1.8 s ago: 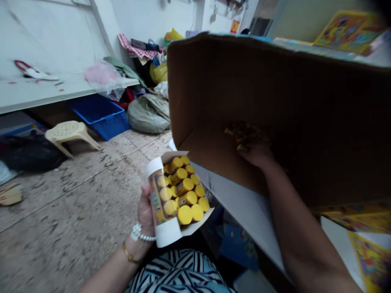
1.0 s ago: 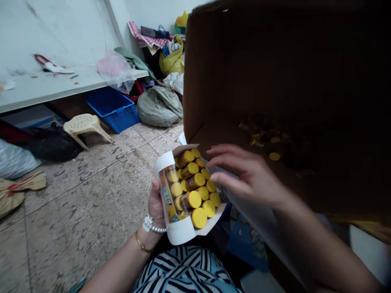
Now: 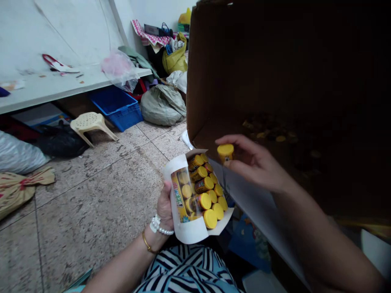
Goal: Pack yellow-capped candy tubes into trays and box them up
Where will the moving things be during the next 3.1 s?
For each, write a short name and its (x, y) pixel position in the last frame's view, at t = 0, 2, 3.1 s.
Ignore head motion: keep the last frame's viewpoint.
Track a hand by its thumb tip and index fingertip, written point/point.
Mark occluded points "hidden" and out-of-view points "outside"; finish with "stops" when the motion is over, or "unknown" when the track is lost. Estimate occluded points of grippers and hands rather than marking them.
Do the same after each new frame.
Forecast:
yellow windowed box of candy tubes: (199, 195) (195, 193) (211, 209)
left hand: (170, 180)/(195, 174) (167, 176)/(191, 163) (181, 183)/(206, 177)

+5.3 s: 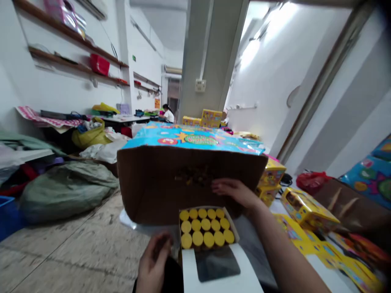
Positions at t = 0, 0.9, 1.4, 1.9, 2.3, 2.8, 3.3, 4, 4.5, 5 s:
yellow windowed box of candy tubes: (208, 233) (206, 233) (229, 243) (245, 252) (244, 251) (245, 242) (250, 247) (250, 250) (253, 251) (254, 251)
right hand: (218, 188)/(210, 186) (222, 218)/(221, 210) (249, 231)/(244, 231) (263, 238)/(260, 235) (276, 261)/(261, 232) (265, 241)/(265, 220) (261, 247)/(257, 223) (264, 247)/(261, 228) (262, 245)/(261, 231) (264, 243)/(260, 229)

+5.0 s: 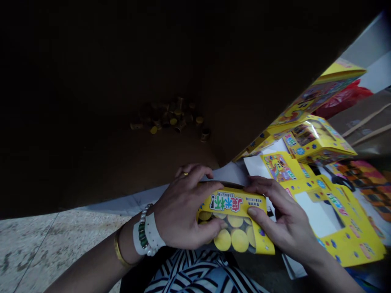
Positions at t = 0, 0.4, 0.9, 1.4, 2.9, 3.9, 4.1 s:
yellow windowed box of candy tubes: (233, 220) (230, 216) (228, 217) (224, 216) (222, 215) (215, 214) (217, 215)
left hand: (220, 220)/(223, 186) (222, 207)/(221, 183) (219, 210)/(218, 186) (219, 191)/(215, 188) (214, 184)/(213, 194) (195, 192)/(192, 180) (198, 192)/(194, 187)
right hand: (249, 208)/(247, 191) (248, 202)/(246, 189) (245, 205)/(236, 188) (248, 190)/(238, 185) (246, 187)/(245, 188) (233, 189)/(226, 184) (235, 190)/(232, 187)

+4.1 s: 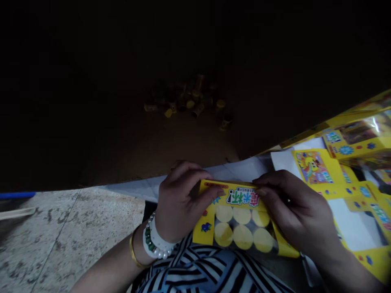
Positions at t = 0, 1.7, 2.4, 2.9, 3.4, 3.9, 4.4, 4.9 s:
yellow windowed box of candy tubes: (241, 216) (239, 222) outside outside outside stops
yellow and white box blank: (342, 209) (342, 209) (342, 209) (342, 209) (342, 209) (349, 215) (349, 216) (244, 262)
left hand: (219, 187)/(214, 181) (192, 157)/(203, 165) (205, 169)/(205, 168) (209, 172)/(206, 174) (210, 174)/(208, 171) (209, 183)/(206, 178) (208, 184)/(207, 179) outside/(197, 246)
right hand: (260, 189)/(256, 185) (258, 267)/(234, 194) outside outside (300, 220)/(311, 208) (311, 209)/(322, 200) (322, 197)/(319, 200) unknown

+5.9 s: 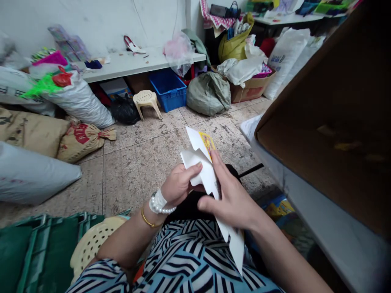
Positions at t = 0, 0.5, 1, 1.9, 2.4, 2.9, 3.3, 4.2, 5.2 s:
yellow and white box blank: (212, 183) (226, 180) (237, 195) (243, 161) (261, 167) (252, 192) (246, 188) (241, 197) (240, 193)
left hand: (204, 165)/(210, 167) (212, 175)/(215, 165) (214, 172)/(223, 149) unknown
right hand: (192, 211)/(212, 151) (272, 173)/(274, 159) (261, 179)/(247, 172) (274, 155)/(258, 147) (323, 205)/(304, 187) (278, 214)/(277, 220) (259, 194)/(261, 199) (252, 220)/(246, 219) (261, 211)/(255, 211)

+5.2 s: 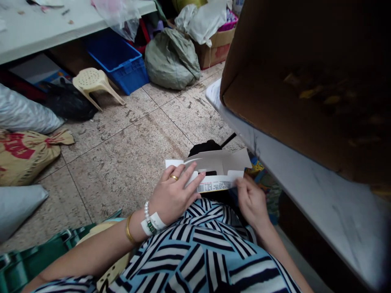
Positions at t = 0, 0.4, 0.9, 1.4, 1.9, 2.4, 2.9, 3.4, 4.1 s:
yellow and white box blank: (211, 171) (213, 177) (197, 150) (199, 156) (203, 182) (213, 186) (200, 188) (206, 191) (202, 192)
left hand: (199, 192)/(206, 174) (201, 196)/(204, 178) (207, 188)/(205, 160) (202, 186)/(213, 165) (191, 132)/(201, 128) (200, 177)/(210, 150) (175, 164)/(186, 157) (176, 201)/(187, 158) (194, 178)/(201, 166)
right hand: (235, 181)/(230, 182) (231, 177)/(244, 163) (212, 187)/(223, 162) (212, 167)/(216, 152) (199, 149)/(190, 145) (216, 180)/(211, 159) (207, 171)/(200, 157) (239, 204)/(229, 167) (237, 196)/(224, 168)

